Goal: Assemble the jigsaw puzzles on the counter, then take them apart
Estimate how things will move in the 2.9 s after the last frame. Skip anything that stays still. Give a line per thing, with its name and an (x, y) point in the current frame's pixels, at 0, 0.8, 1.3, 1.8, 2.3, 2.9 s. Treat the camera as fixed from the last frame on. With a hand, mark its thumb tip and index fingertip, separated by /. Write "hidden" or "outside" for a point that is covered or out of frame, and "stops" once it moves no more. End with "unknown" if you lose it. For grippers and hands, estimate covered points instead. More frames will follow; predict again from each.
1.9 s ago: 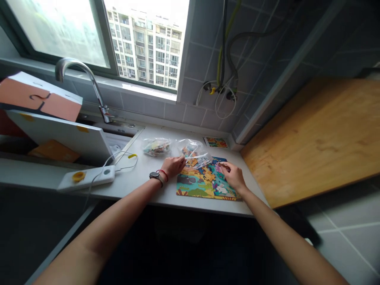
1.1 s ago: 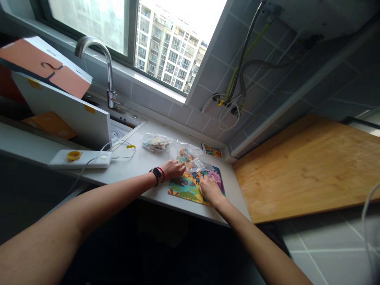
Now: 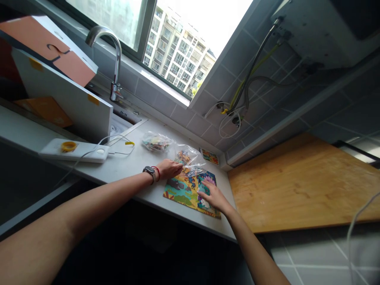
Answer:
purple and blue ocean puzzle section: (208, 180) (210, 191) stops
left hand: (182, 169)/(178, 171) (182, 168)/(179, 164) (191, 199)/(194, 191) (186, 194)/(191, 181) (183, 196)/(189, 179) (186, 195)/(191, 181)
right hand: (198, 193)/(199, 182) (200, 223)/(201, 204) (210, 213)/(205, 205) (217, 200)/(214, 195) (217, 211)/(219, 210) (211, 218)/(218, 212)

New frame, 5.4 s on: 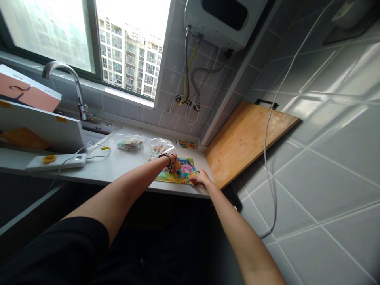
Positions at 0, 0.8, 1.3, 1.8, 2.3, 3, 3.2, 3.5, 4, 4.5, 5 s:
orange and blue ocean puzzle pieces: (194, 178) (190, 169) (188, 164) (183, 163) (180, 160) (163, 151) hidden hidden hidden hidden hidden
purple and blue ocean puzzle section: (186, 168) (186, 168) hidden hidden hidden hidden hidden (177, 162) (183, 164) (185, 164) (181, 162)

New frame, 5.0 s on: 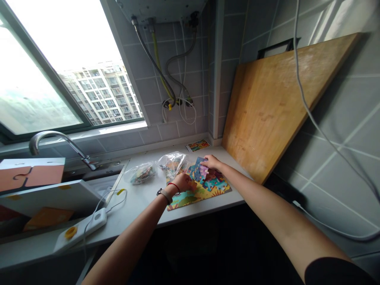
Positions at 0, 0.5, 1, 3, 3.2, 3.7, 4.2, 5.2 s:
purple and blue ocean puzzle section: (201, 169) (200, 164) (199, 165) (196, 168) (190, 170) hidden hidden hidden
left hand: (194, 191)/(191, 184) (202, 169)/(197, 168) (202, 166)/(192, 159) unknown
right hand: (199, 166)/(203, 164) (199, 163)/(201, 164) (198, 169)/(201, 161) (193, 161)/(192, 161) (188, 166)/(188, 167) unknown

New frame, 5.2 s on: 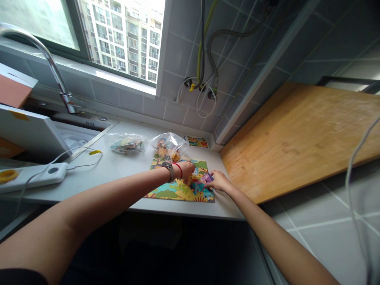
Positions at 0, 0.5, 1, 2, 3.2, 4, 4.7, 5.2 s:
clear patterned plastic bag of puzzle pieces: (169, 146) (169, 146) (169, 146) (169, 146) (169, 146) (169, 146) (170, 149) (168, 129)
teal and purple ocean puzzle pieces: (203, 181) (204, 187) (203, 187) (200, 180) (202, 184) (187, 156) hidden hidden
left hand: (185, 182)/(191, 174) (195, 182)/(193, 187) (190, 178)/(190, 181) (191, 193)/(196, 185) (205, 191)/(212, 173) (164, 182)/(166, 183) (159, 183)/(161, 184) (157, 183)/(159, 184)
right hand: (205, 187)/(209, 179) (207, 189)/(212, 185) (209, 196)/(214, 193) (204, 189)/(206, 179) (209, 191)/(207, 181) (185, 156)/(187, 151) (170, 166)/(175, 164) (174, 117)/(175, 121)

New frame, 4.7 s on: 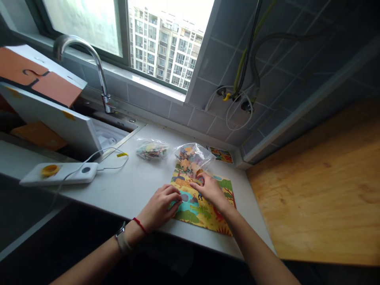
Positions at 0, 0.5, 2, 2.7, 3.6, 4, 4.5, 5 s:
clear patterned plastic bag of puzzle pieces: (192, 161) (193, 139) (197, 138) stops
green treetop puzzle pieces: (225, 184) (225, 184) (231, 179) (230, 181) (222, 191) (223, 187) (215, 185) (217, 184)
tree and sky puzzle pieces: hidden (179, 169) (186, 170) (186, 165) (193, 172) (194, 172) (203, 178) (200, 183)
left hand: (180, 202)/(182, 204) (179, 202)/(181, 203) (183, 180)/(189, 164) (182, 168)/(185, 162) (192, 180)/(192, 171) (192, 177)/(199, 166) (201, 185)/(204, 180) (197, 190)/(207, 172)
right hand: (193, 182)/(197, 179) (203, 128)/(203, 132) (230, 173)/(231, 172) (231, 172)/(232, 173) (219, 195)/(222, 188) (221, 191)/(224, 183) (213, 184)/(216, 177) (214, 184)/(218, 177)

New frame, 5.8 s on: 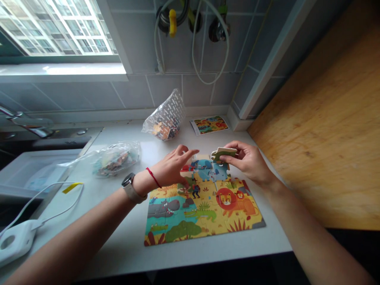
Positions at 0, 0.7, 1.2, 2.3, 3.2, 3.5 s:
green treetop puzzle pieces: (223, 155) (222, 166) (222, 172) (212, 156) (210, 165) (199, 180)
tree and sky puzzle pieces: (186, 179) (186, 177) (189, 177) (196, 183) (174, 180) (177, 199)
left hand: (188, 186)/(200, 151) (194, 164)/(197, 156) (189, 192)/(195, 165) (191, 189)/(195, 182) (168, 193)/(183, 177) (169, 203)/(184, 183)
right hand: (219, 157)/(223, 151) (217, 168)/(216, 158) (220, 184)/(221, 171) (207, 161)/(207, 153) (206, 170)/(207, 155) (196, 191)/(194, 171)

